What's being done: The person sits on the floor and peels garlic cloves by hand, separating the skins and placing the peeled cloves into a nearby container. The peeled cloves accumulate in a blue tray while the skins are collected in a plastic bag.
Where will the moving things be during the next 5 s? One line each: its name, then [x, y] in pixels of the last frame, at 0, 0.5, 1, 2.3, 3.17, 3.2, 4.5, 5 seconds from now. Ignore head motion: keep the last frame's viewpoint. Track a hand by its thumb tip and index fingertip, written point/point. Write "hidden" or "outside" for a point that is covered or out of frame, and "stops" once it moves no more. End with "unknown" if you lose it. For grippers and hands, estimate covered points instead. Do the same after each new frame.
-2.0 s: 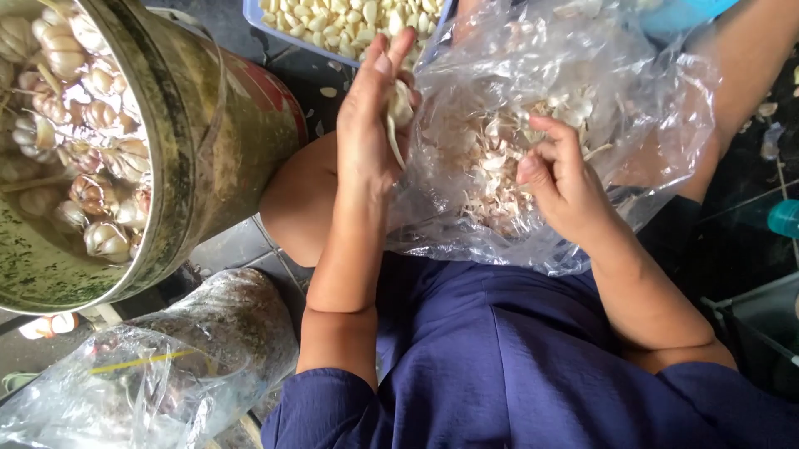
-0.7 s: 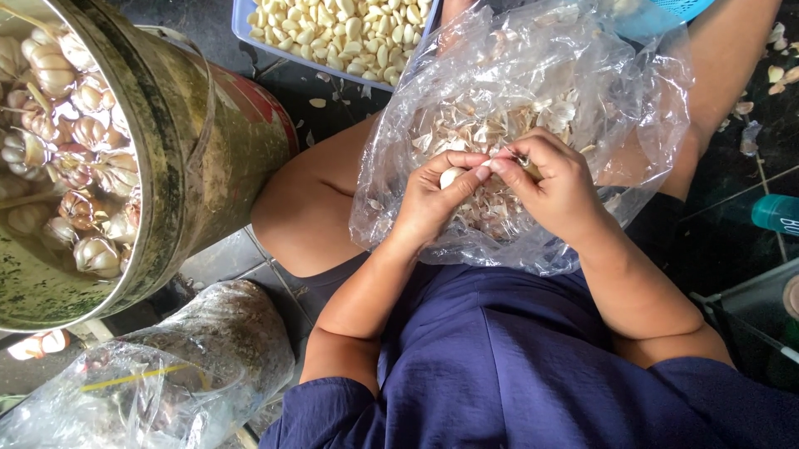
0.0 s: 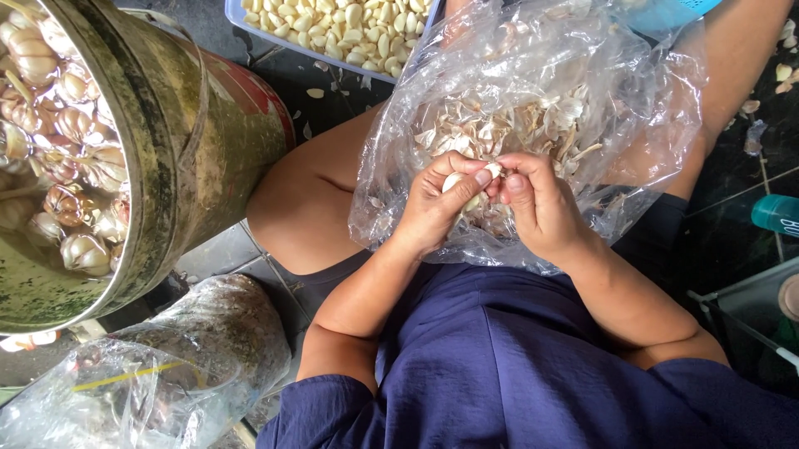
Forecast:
left hand: [491, 174]/[489, 168] [493, 175]/[488, 172] [490, 172]/[494, 158] [487, 177]/[488, 150] [484, 180]/[483, 156] [483, 181]/[482, 157] [494, 179]/[489, 144] [499, 179]/[484, 145]
right hand: [513, 177]/[500, 163] [516, 175]/[502, 163] [523, 169]/[506, 168] [504, 191]/[502, 176] [511, 177]/[513, 166] [509, 181]/[510, 167] [529, 154]/[519, 143] [514, 169]/[503, 163]

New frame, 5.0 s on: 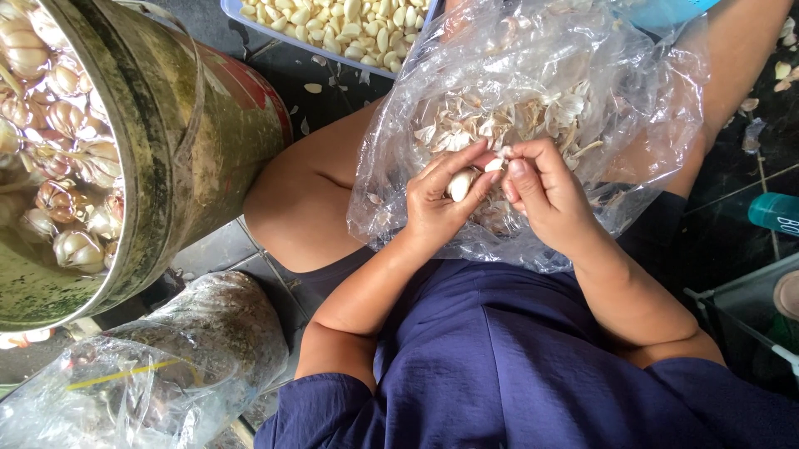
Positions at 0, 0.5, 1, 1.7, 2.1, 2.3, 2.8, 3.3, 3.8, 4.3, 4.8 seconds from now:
small wooden-handled knife: hidden hidden hidden hidden hidden hidden [569, 157] [540, 160] [542, 153] [518, 163] [538, 181]
partial garlic bulb with stem: [459, 186] [452, 177] [457, 184] [462, 179] [465, 180] [465, 183] [450, 169] [368, 32] [434, 95] [471, 163] [459, 164]
garlic clove: [494, 163] [498, 167] [496, 174] [494, 163] [498, 160] [497, 164] [469, 151] hidden hidden hidden hidden
left hand: [501, 175]/[486, 141] [493, 176]/[480, 134] [490, 175]/[493, 162] [498, 167]/[496, 142] [503, 180]/[496, 143] [502, 183]/[498, 148] [471, 154]/[477, 133] outside [389, 104]/[385, 6] [456, 210]/[471, 95] [492, 162]/[492, 119]
right hand: [516, 165]/[504, 159] [519, 164]/[507, 159] [515, 166]/[503, 161] [507, 171]/[498, 164] [519, 158]/[509, 152] [534, 147]/[524, 139] [535, 166]/[572, 93] [516, 181]/[524, 131] [513, 153]/[516, 130] [486, 171]/[494, 145] [519, 160]/[498, 154]

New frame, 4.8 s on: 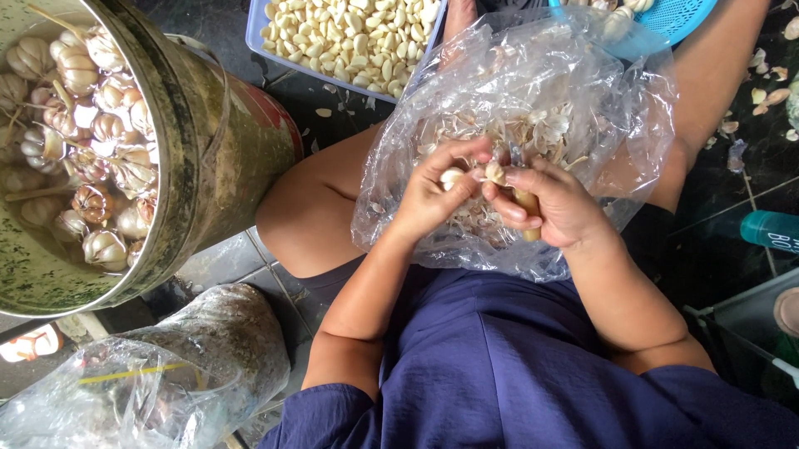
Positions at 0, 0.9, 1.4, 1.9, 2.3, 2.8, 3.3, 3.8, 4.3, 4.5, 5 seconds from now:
small wooden-handled knife: [524, 195] [502, 169] [508, 174] [515, 180] [521, 184] hidden hidden hidden hidden hidden [535, 175]
partial garlic bulb with stem: [452, 180] [455, 185] [457, 189] [464, 190] [454, 184] [462, 187] [456, 182] stops
garlic clove: [494, 172] [484, 169] [487, 176] [487, 179] [495, 173] [486, 178] [483, 173] [480, 171] [477, 168] [478, 168] [485, 168]
left hand: [482, 178]/[481, 140] [483, 180]/[482, 165] [488, 186]/[486, 176] [494, 191]/[488, 176] [483, 181]/[492, 160] [488, 196]/[493, 164] [484, 192]/[480, 154] [488, 191]/[481, 155] [486, 184]/[475, 154] [486, 180]/[473, 154] [486, 179]/[484, 151]
right hand: [506, 175]/[487, 171] [505, 177]/[494, 156] [503, 178]/[497, 167] [503, 169]/[499, 172] [518, 155]/[501, 172] [530, 148]/[514, 158] [529, 153]/[528, 157] [497, 180]/[494, 170] [504, 173]/[495, 167] [506, 165]/[493, 160] [502, 173]/[509, 145]

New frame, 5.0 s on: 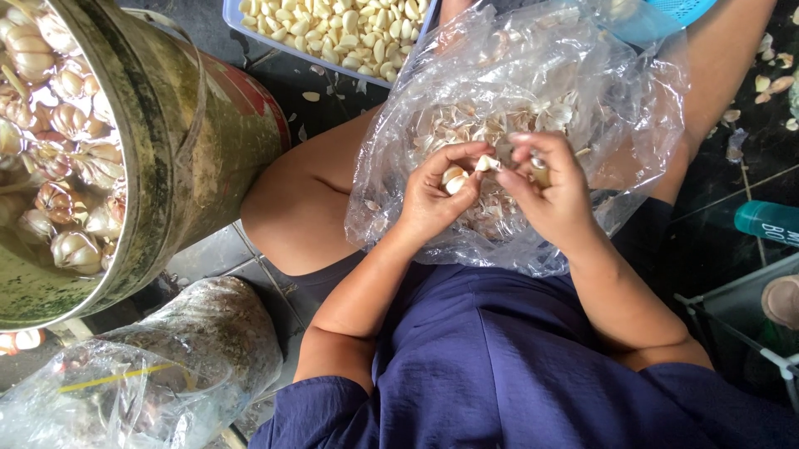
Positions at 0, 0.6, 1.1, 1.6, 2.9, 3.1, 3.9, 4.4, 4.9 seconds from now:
small wooden-handled knife: [539, 172] [558, 164] [512, 153] hidden [516, 195] [520, 191] hidden hidden hidden
partial garlic bulb with stem: [454, 180] [441, 169] [450, 174] [448, 167] [445, 179] [445, 181] [446, 190] [451, 194] [456, 183]
garlic clove: [487, 163] [462, 145] [482, 141] hidden hidden hidden hidden hidden hidden
left hand: [487, 175]/[487, 145] [460, 148]/[461, 125] [429, 141]/[453, 110] [435, 155]/[445, 109] [497, 183]/[499, 169] [471, 167]/[479, 154] [486, 180]/[478, 166] [489, 179]/[485, 170] [492, 182]/[487, 152]
right hand: [504, 169]/[512, 139] [526, 159]/[535, 137] [494, 150]/[484, 129] [455, 163]/[451, 141] [503, 160]/[494, 175] [520, 162]/[505, 153] [506, 176]/[494, 166] [506, 176]/[499, 174] [509, 168]/[501, 167]

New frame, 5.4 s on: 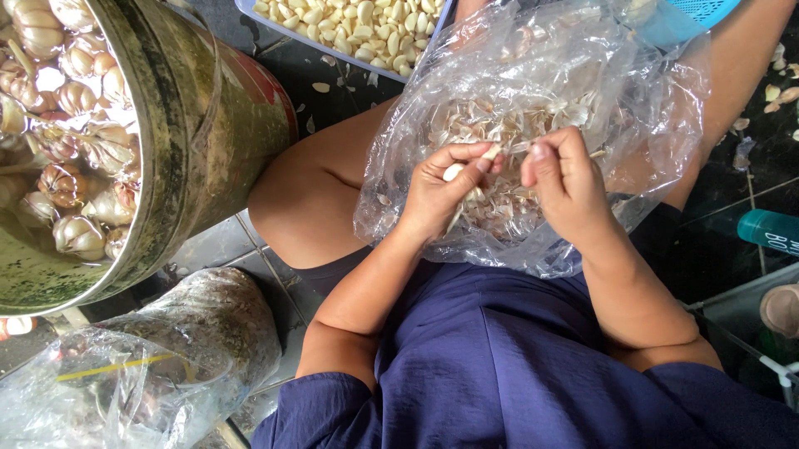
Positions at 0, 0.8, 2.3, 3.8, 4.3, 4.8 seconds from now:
small wooden-handled knife: hidden hidden [576, 152] hidden [488, 186] [540, 199]
left hand: [489, 163]/[490, 145] [489, 170]/[492, 158] [483, 153]/[483, 137] [457, 173]/[458, 119] [461, 177]/[455, 113] [457, 174]/[480, 137]
right hand: [538, 147]/[530, 152] [519, 154]/[505, 157] [531, 146]/[571, 125] [462, 181]/[468, 158] [476, 184]/[475, 160] [523, 161]/[508, 170]

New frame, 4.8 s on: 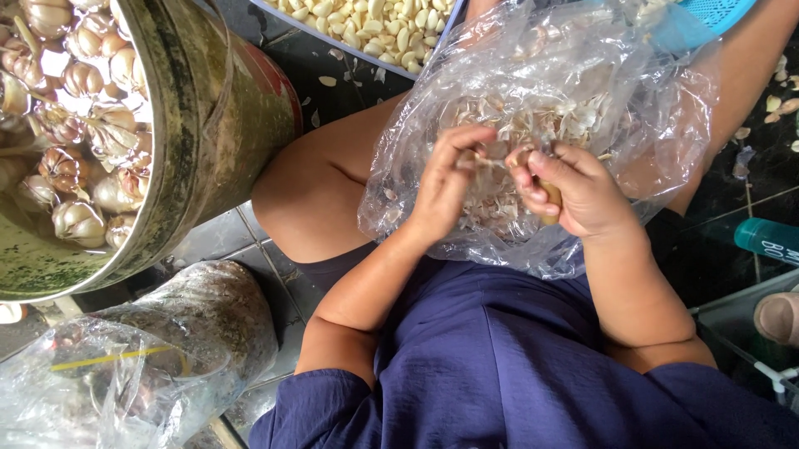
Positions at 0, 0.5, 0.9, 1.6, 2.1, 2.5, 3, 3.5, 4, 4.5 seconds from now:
small wooden-handled knife: [549, 197] [558, 168] [540, 181] hidden hidden hidden hidden hidden [531, 184] [526, 172]
partial garlic bulb with stem: [467, 161] [467, 176] [468, 176] [463, 168] [464, 173] stops
left hand: [465, 170]/[490, 134] [512, 175]/[508, 161] [510, 176]/[504, 163] [493, 156]/[490, 142] [500, 166]/[487, 150] [503, 171]/[490, 153] [503, 172]/[496, 155] [498, 165]/[489, 154] [493, 170]/[484, 158] [503, 178]/[496, 170]
right hand: [533, 159]/[518, 167] [530, 163]/[528, 150] [521, 161]/[515, 159] [537, 163]/[523, 145] [518, 168]/[506, 152] [518, 170]/[508, 147] [522, 170]/[509, 158] [543, 153]/[525, 144] [538, 164]/[521, 153] [536, 163]/[517, 156]

